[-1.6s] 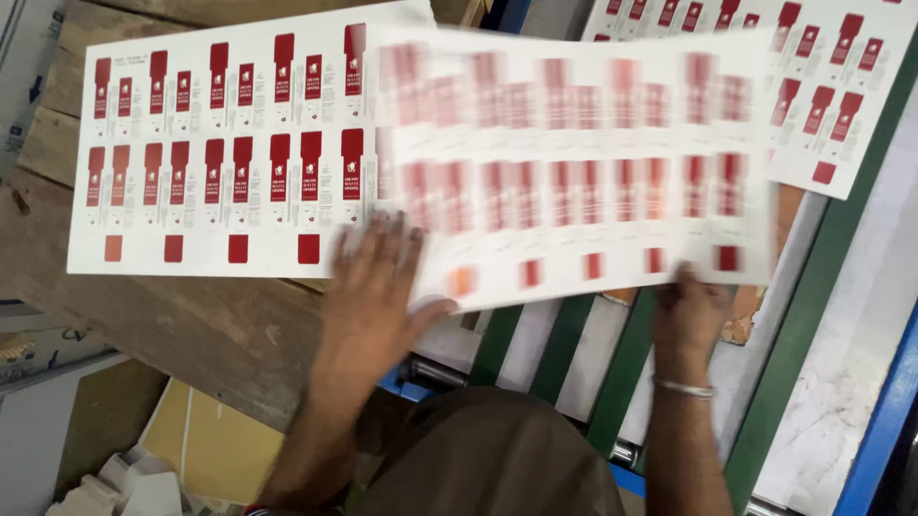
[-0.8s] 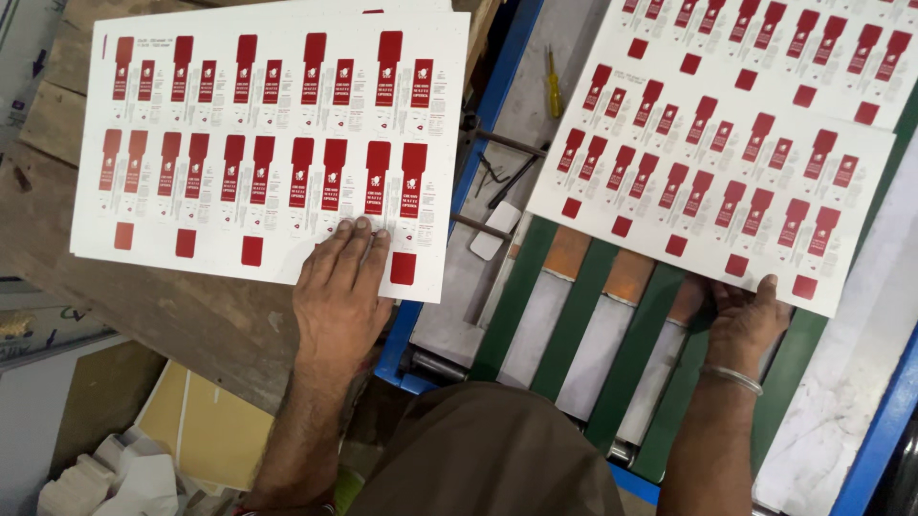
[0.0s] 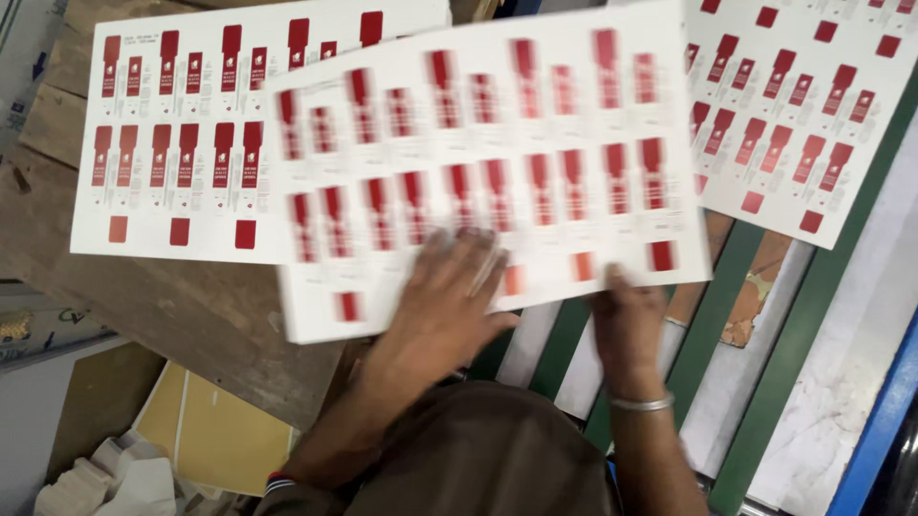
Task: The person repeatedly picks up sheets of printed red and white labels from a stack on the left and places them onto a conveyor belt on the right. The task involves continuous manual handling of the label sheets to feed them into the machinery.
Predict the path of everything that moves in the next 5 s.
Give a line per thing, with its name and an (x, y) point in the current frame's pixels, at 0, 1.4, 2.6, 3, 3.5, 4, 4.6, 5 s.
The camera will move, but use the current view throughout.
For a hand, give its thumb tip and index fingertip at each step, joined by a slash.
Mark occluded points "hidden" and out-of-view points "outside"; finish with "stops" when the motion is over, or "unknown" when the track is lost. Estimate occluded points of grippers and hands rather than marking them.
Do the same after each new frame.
red and white label sheet: (480, 172) (706, 173) (736, 28) (736, 28) (736, 28) (736, 28) hidden hidden
red and white label sheet: (244, 132) (260, 143) (703, 228) (691, 217) (699, 179) (776, 31) stops
red and white label sheet: hidden hidden (233, 144) (234, 147) (226, 149) (442, 178) (714, 213) (709, 224)
left hand: (518, 320)/(501, 253) (380, 287)/(372, 232) (390, 263)/(385, 226) (389, 266)/(382, 229) (374, 286)/(372, 239) (555, 346)/(544, 274) (432, 339)/(381, 256) (445, 295)/(393, 217)
right hand: (613, 268)/(620, 240) (755, 286)/(738, 280) (756, 329)/(786, 312) (753, 306)/(773, 284) (767, 290)/(737, 288) (558, 299)/(560, 264) (783, 321)/(814, 311) (748, 316)/(769, 298)

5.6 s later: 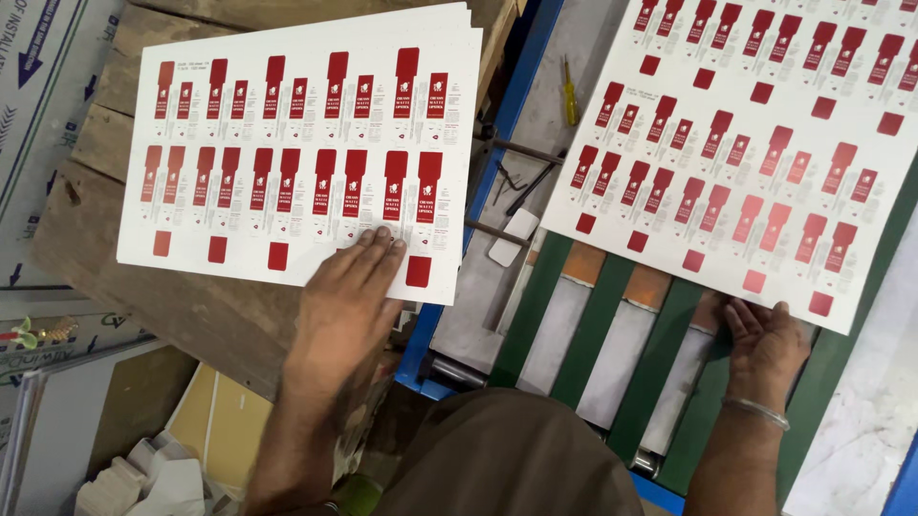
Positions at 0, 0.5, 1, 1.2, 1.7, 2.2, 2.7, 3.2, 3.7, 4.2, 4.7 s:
red and white label sheet: (721, 201) (735, 67) (735, 67) (735, 67) (735, 67) (735, 67) (735, 67) hidden hidden hidden hidden
red and white label sheet: (294, 161) (450, 190) (723, 228) (716, 254) (700, 236) (715, 193) (763, 47) stops
red and white label sheet: hidden (223, 142) (290, 152) (302, 157) (302, 159) (300, 161) (303, 157) (483, 174) (737, 233) (721, 211) (734, 172)
red and white label sheet: hidden hidden hidden hidden hidden hidden hidden (263, 137) (300, 143) (300, 153) (302, 158)
left hand: (394, 298)/(394, 248) (548, 327)/(548, 271) (416, 269)/(394, 219) (405, 263)/(398, 231) (400, 267)/(395, 232) (398, 272)/(394, 234) (370, 278)/(386, 240) (553, 330)/(545, 267) (410, 263)/(394, 222) (402, 265)/(393, 230) (400, 285)/(394, 233)
right hand: (786, 306)/(780, 294) (584, 325)/(580, 278) (804, 330)/(822, 324) (791, 354)/(817, 351) (778, 328)/(796, 308) (777, 308)/(767, 303) (756, 278)/(745, 278) (601, 278)/(608, 252) (813, 337)/(841, 322) (795, 296)/(810, 280) (796, 265)/(801, 250)

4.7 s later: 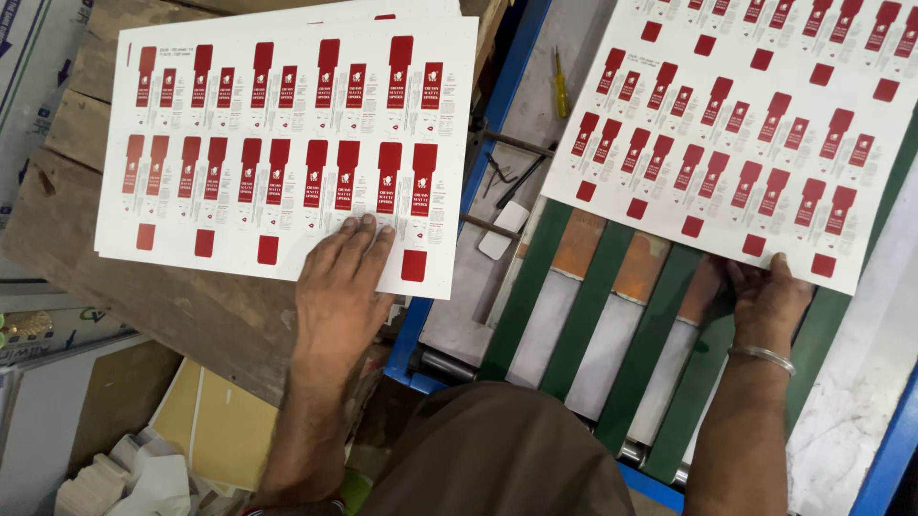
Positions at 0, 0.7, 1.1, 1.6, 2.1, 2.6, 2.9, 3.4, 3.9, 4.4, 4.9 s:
red and white label sheet: (724, 165) (768, 31) (768, 31) (768, 31) (768, 31) (768, 31) hidden hidden hidden hidden hidden
red and white label sheet: (287, 155) (500, 159) (739, 207) (709, 205) (716, 40) stops
red and white label sheet: hidden (252, 142) (282, 142) (289, 148) (295, 150) (487, 173) (691, 193) (706, 238) (712, 202) (726, 161) (737, 128)
red and white label sheet: hidden hidden hidden hidden hidden (254, 137) (277, 131) (290, 154) stops
left hand: (392, 284)/(386, 231) (546, 320)/(546, 263) (417, 270)/(391, 213) (410, 266)/(397, 225) (354, 266)/(360, 221) (524, 321)/(507, 250) (417, 266)/(378, 203) (401, 270)/(386, 224) (397, 271)/(384, 224) (383, 278)/(379, 225) (348, 272)/(347, 222)
right hand: (783, 256)/(787, 241) (582, 292)/(593, 251) (780, 304)/(796, 286) (768, 299)/(782, 280) (759, 287)/(742, 283) (612, 281)/(632, 246) (762, 297)/(792, 277) (765, 325)/(789, 308) (774, 299)/(771, 287) (772, 265)/(768, 259) (787, 239)/(772, 240)

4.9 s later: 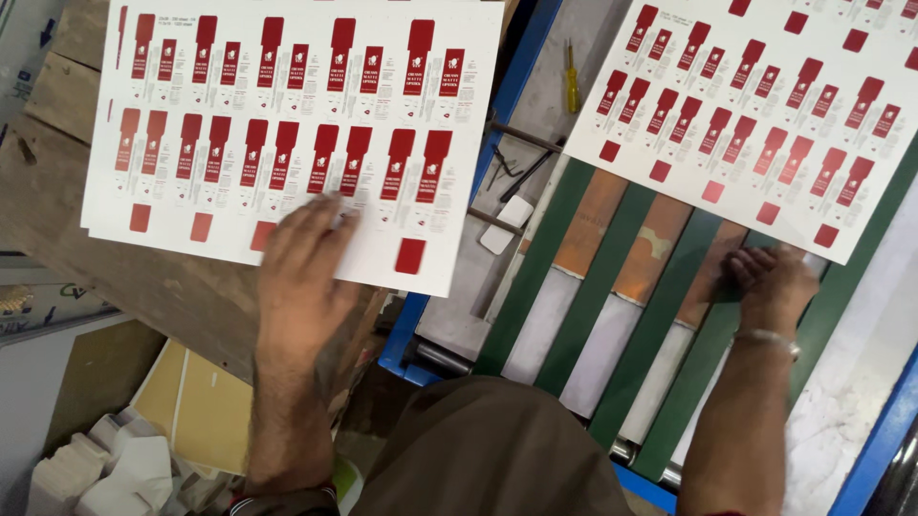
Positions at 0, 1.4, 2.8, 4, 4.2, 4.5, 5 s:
red and white label sheet: (294, 140) (723, 192) (780, 42) (780, 42) (780, 42) hidden hidden
red and white label sheet: hidden (289, 135) (730, 220) (742, 157) stops
red and white label sheet: hidden hidden (271, 128) (340, 142) (447, 170) (658, 181) (708, 246)
red and white label sheet: hidden hidden hidden (118, 121) (118, 121) (118, 121) (277, 122)
left hand: (352, 264)/(354, 212) (417, 260)/(404, 215) (410, 257)/(387, 204) (412, 271)/(426, 217) (553, 335)/(548, 267) (436, 271)/(393, 200) (414, 251)/(386, 206)
right hand: (784, 245)/(770, 246) (783, 282)/(797, 268) (791, 320)/(802, 299) (649, 303)/(631, 273) (580, 290)/(590, 246) (743, 292)/(780, 265) (769, 342)/(797, 330)

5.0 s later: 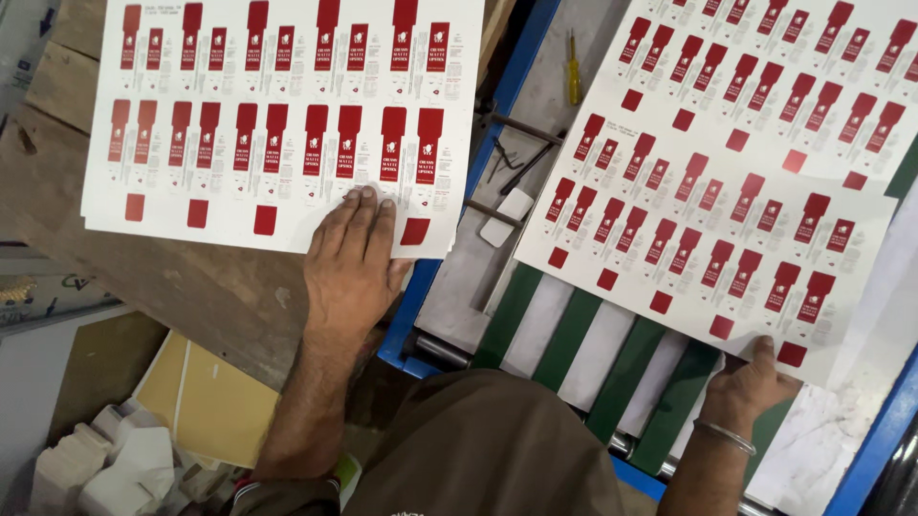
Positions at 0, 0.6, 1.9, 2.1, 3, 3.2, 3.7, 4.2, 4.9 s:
red and white label sheet: (706, 244) (712, 205) (803, 45) (803, 45) (803, 45) (803, 45) hidden hidden hidden
red and white label sheet: (280, 118) (289, 135) (716, 228) (707, 244) (715, 173) stops
red and white label sheet: hidden hidden (271, 108) (283, 113) (292, 119) (318, 118) (596, 190) (707, 240) (708, 198)
red and white label sheet: hidden hidden hidden hidden hidden (109, 103) (109, 103) (289, 117) (278, 121)
left hand: (415, 247)/(387, 203) (404, 246)/(393, 218) (414, 251)/(388, 194) (408, 244)/(392, 204) (354, 254)/(361, 208) (366, 246)/(372, 201) (470, 281)/(444, 213) (401, 248)/(402, 210) (408, 256)/(404, 211)
right hand: (765, 340)/(792, 327) (783, 306)/(768, 296) (783, 327)/(803, 311) (765, 345)/(787, 328) (769, 313)/(755, 309) (692, 293)/(680, 275) (699, 287)/(726, 262) (756, 334)/(778, 317) (755, 296)/(752, 284)

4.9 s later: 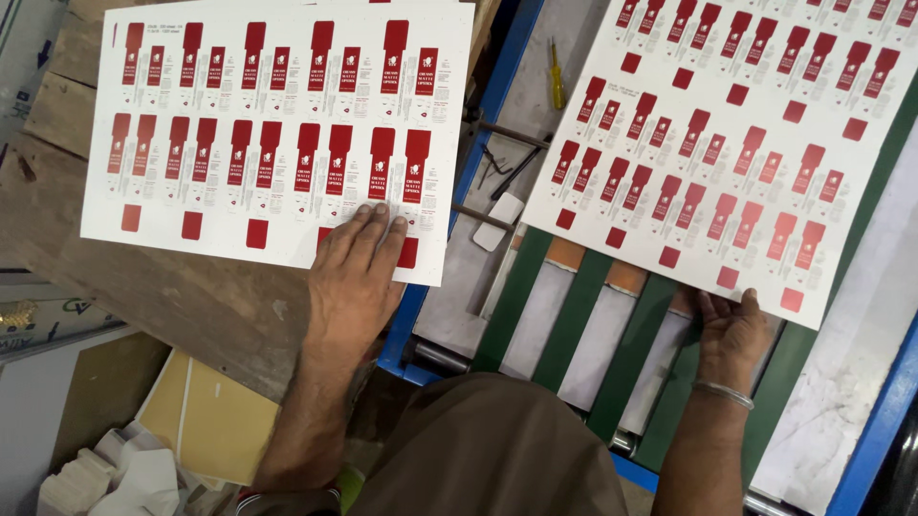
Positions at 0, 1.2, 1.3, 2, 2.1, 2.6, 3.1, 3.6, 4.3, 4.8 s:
red and white label sheet: (703, 196) (735, 54) (735, 54) (735, 54) (735, 54) (735, 54) hidden hidden hidden hidden
red and white label sheet: (275, 138) (673, 177) (706, 211) (696, 209) (701, 201) (725, 53) stops
red and white label sheet: hidden (269, 123) (263, 123) (276, 130) (275, 129) (391, 157) (676, 179) (698, 242) (700, 196) (713, 173)
red and white label sheet: hidden hidden hidden hidden hidden (146, 125) (146, 125) (276, 127) (270, 131) (430, 175)
left hand: (407, 264)/(402, 220) (436, 270)/(395, 203) (416, 259)/(384, 200) (407, 256)/(392, 214) (405, 266)/(393, 219) (478, 286)/(488, 241) (433, 266)/(399, 199) (408, 251)/(393, 214) (387, 263)/(384, 219) (530, 310)/(538, 261)
right hand: (755, 292)/(751, 280) (749, 288)/(784, 262) (781, 310)/(804, 290) (765, 300)/(766, 286) (767, 302)/(757, 291) (615, 308)/(598, 273) (740, 294)/(768, 273) (748, 332)/(772, 314) (768, 298)/(747, 295) (569, 316)/(561, 267)

